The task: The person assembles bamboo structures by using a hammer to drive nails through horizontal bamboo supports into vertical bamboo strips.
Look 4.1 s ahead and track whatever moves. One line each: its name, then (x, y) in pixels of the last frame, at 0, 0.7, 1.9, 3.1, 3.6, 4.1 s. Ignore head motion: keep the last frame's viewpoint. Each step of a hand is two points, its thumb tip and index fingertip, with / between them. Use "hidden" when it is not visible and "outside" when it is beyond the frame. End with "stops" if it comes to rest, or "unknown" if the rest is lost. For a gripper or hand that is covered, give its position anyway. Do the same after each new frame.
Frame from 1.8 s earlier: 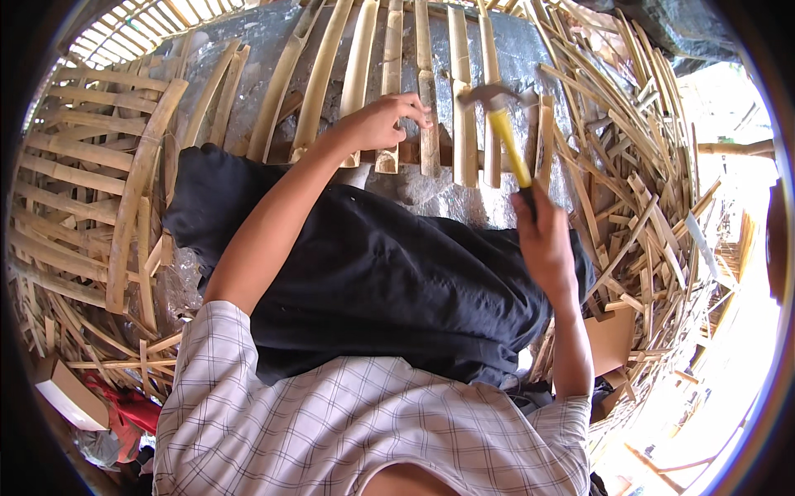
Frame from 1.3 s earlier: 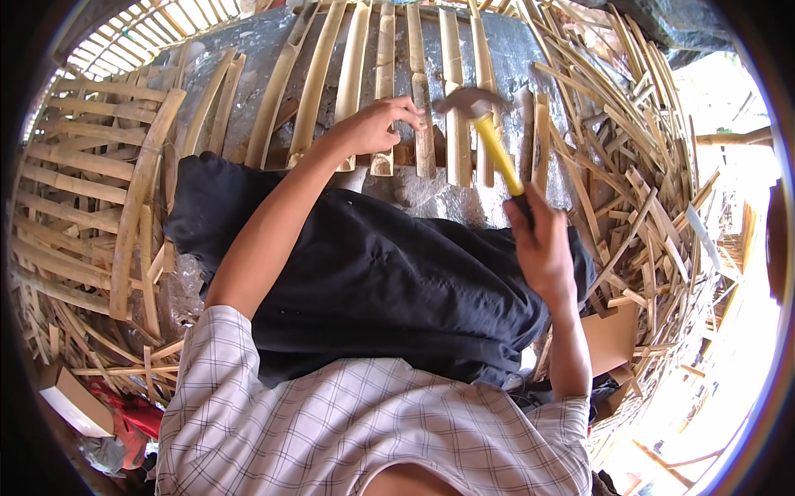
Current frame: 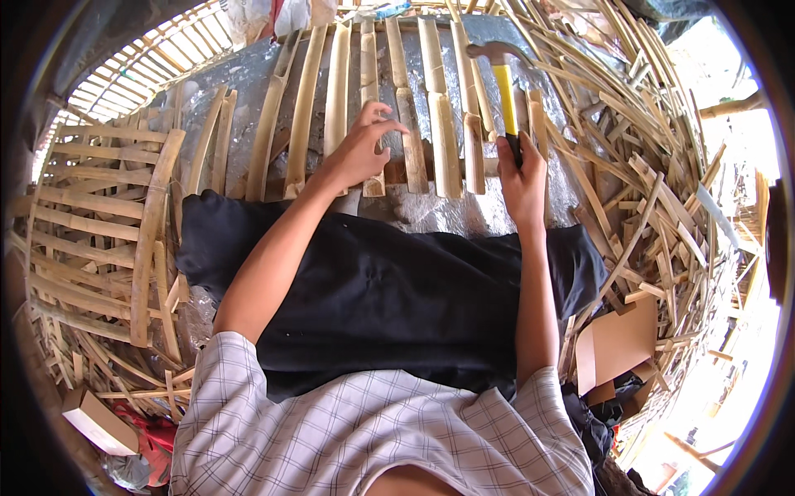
claw hammer with yellow and black handle: (507, 99) (525, 126) (509, 124) (500, 121) (487, 134) (502, 147)
left hand: (382, 148)/(402, 135) (375, 144)/(372, 105) (414, 194)/(420, 144) (416, 191)/(415, 133) (398, 161)/(412, 141) (385, 151)/(416, 140)
right hand: (501, 143)/(507, 156) (516, 153)/(520, 168) (502, 157)/(512, 167) (494, 157)/(500, 172) (487, 177)/(492, 191) (505, 198)/(514, 198)

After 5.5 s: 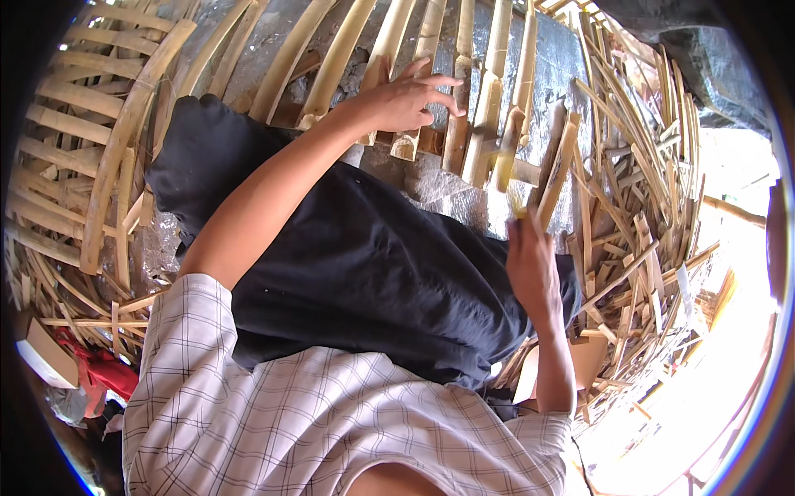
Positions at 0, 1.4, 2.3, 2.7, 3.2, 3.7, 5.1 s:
claw hammer with yellow and black handle: (512, 186) (508, 182) (497, 193) (509, 196) (528, 217) (547, 221) (570, 182)
right hand: (523, 221)/(530, 216) (513, 229)/(523, 229) (502, 238)/(512, 240) (508, 234)/(521, 226) (506, 233)/(514, 232) (514, 241)/(520, 237) (540, 235)/(544, 240)

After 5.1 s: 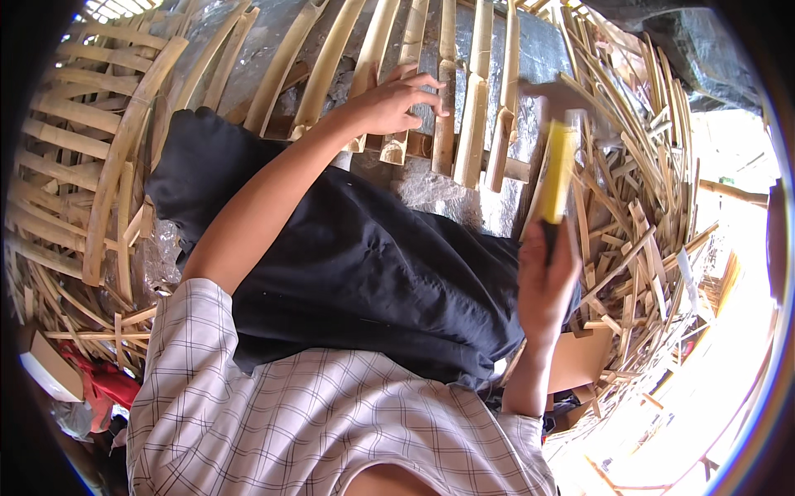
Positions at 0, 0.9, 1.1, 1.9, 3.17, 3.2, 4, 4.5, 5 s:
claw hammer with yellow and black handle: (558, 171) (563, 152) (584, 167) (590, 174) (607, 197) (607, 198) (595, 185) (587, 181) (569, 175)
bamboo slat panel with crossbars: (407, 64) (407, 62) (416, 57) outside (499, 65) (496, 68) (506, 93) (508, 95) (472, 81)
left hand: (411, 119)/(433, 112) (380, 151)/(413, 124) (374, 141)/(409, 119) outside (419, 67)/(407, 49) (416, 71)/(405, 53) (384, 106)/(392, 91) (358, 78)/(365, 77) (349, 56)/(318, 65)
right hand: (532, 227)/(537, 231) (546, 168)/(542, 184) (562, 176)/(556, 187) (570, 175)/(564, 186) (590, 194)/(584, 205) (589, 194)/(584, 205) (579, 187)/(573, 199) (572, 184)/(565, 198) (549, 184)/(545, 191)

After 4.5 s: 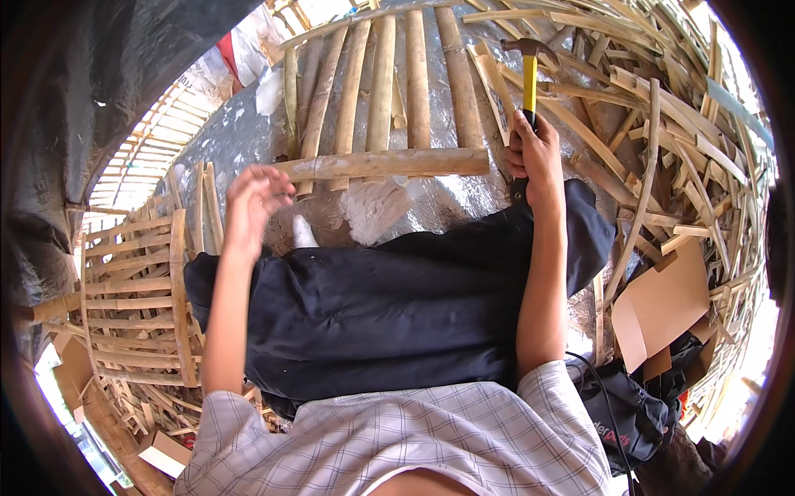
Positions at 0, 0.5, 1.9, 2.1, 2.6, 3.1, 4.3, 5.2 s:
claw hammer with yellow and black handle: (529, 97) (534, 101) (503, 98) (509, 95) (529, 87) (564, 86) (550, 95) (543, 93)
bamboo slat panel with crossbars: (380, 94) (386, 95) (371, 107) (379, 106) (395, 96) (423, 99) (424, 103) (418, 109)
left hand: (267, 182)/(275, 175) (285, 153)/(276, 172) (272, 176)/(269, 189) (279, 177)/(272, 190) (294, 167)/(287, 189) (345, 176)/(333, 190) (334, 170)/(340, 155) (316, 179)/(309, 174)
right hand: (516, 112)/(521, 133) (521, 125)/(525, 136) (496, 136)/(506, 136) (499, 134)/(510, 133) (520, 128)/(530, 127) (557, 116)/(563, 117) (553, 121)/(566, 111) (545, 122)/(556, 113)

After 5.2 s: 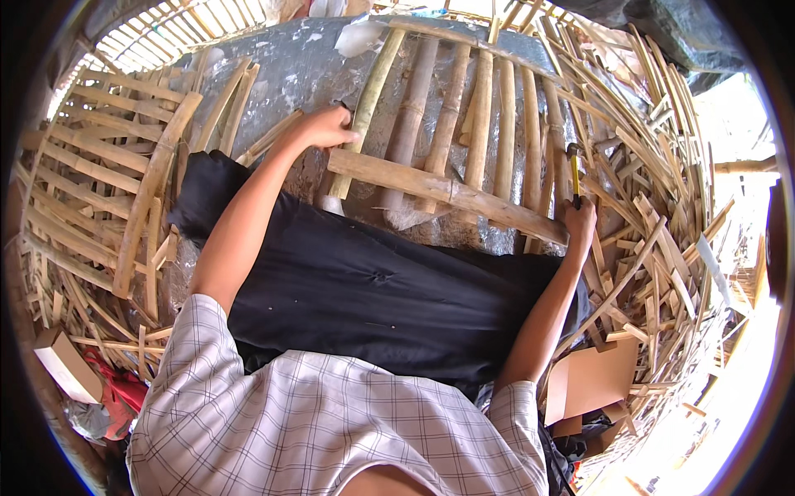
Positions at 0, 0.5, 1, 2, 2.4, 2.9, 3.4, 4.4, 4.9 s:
claw hammer with yellow and black handle: (575, 179) (572, 174) (511, 169) (497, 215) (510, 205) (484, 216) (483, 218) (499, 212) (462, 225)
left hand: (357, 141)/(348, 132) (359, 125)/(349, 124) (406, 151)/(390, 136) (406, 160)/(401, 138) (406, 165)/(405, 133) (407, 162)/(406, 133) stops
right hand: (565, 201)/(576, 198) (566, 196)/(576, 196) (513, 201)/(511, 220) (499, 249)/(502, 267) (503, 245)/(503, 259) (484, 249)/(488, 261) (489, 255)/(492, 268) (484, 249)/(495, 244) (473, 263)/(487, 256)

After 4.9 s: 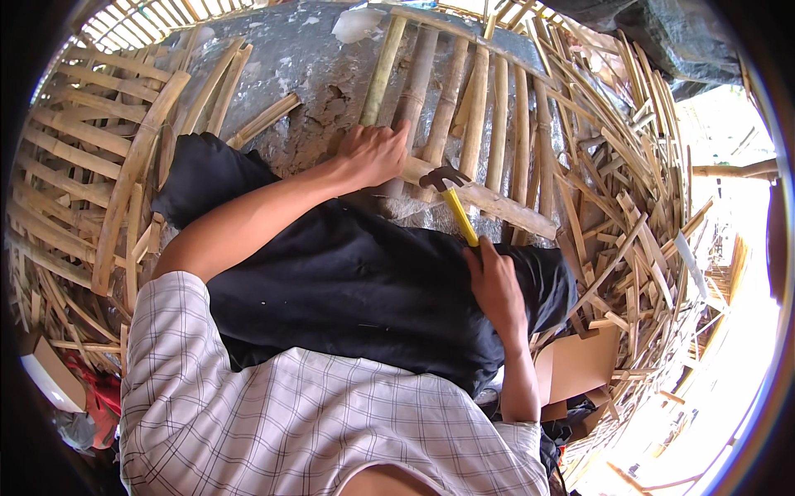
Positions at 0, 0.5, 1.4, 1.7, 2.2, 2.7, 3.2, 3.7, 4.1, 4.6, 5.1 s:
claw hammer with yellow and black handle: (460, 216) (464, 206) (481, 210) (498, 197) (477, 206) (476, 200) (502, 186) (495, 194) (469, 208) (471, 195) (504, 193)
bamboo slat panel with crossbars: (468, 122) (467, 119) (469, 118) (467, 107) (451, 107) (452, 106) (447, 110) stops
left hand: (399, 149)/(401, 121) (397, 147)/(399, 120) (402, 146)/(404, 117) (396, 126)/(398, 100) (359, 112)/(360, 95) (419, 145)/(436, 122) (414, 146)/(431, 126) (414, 144)/(436, 129) (413, 143)/(435, 127) (410, 144)/(432, 130) (411, 139)/(419, 106)
right hand: (470, 253)/(483, 246) (472, 245)/(484, 240) (470, 247)/(482, 240) (492, 237)/(498, 239) (472, 242)/(475, 256) (474, 234)/(477, 254) (500, 220)/(500, 244) (486, 232)/(485, 243) (479, 243)/(489, 234) (479, 239)/(493, 224) (495, 229)/(497, 231)

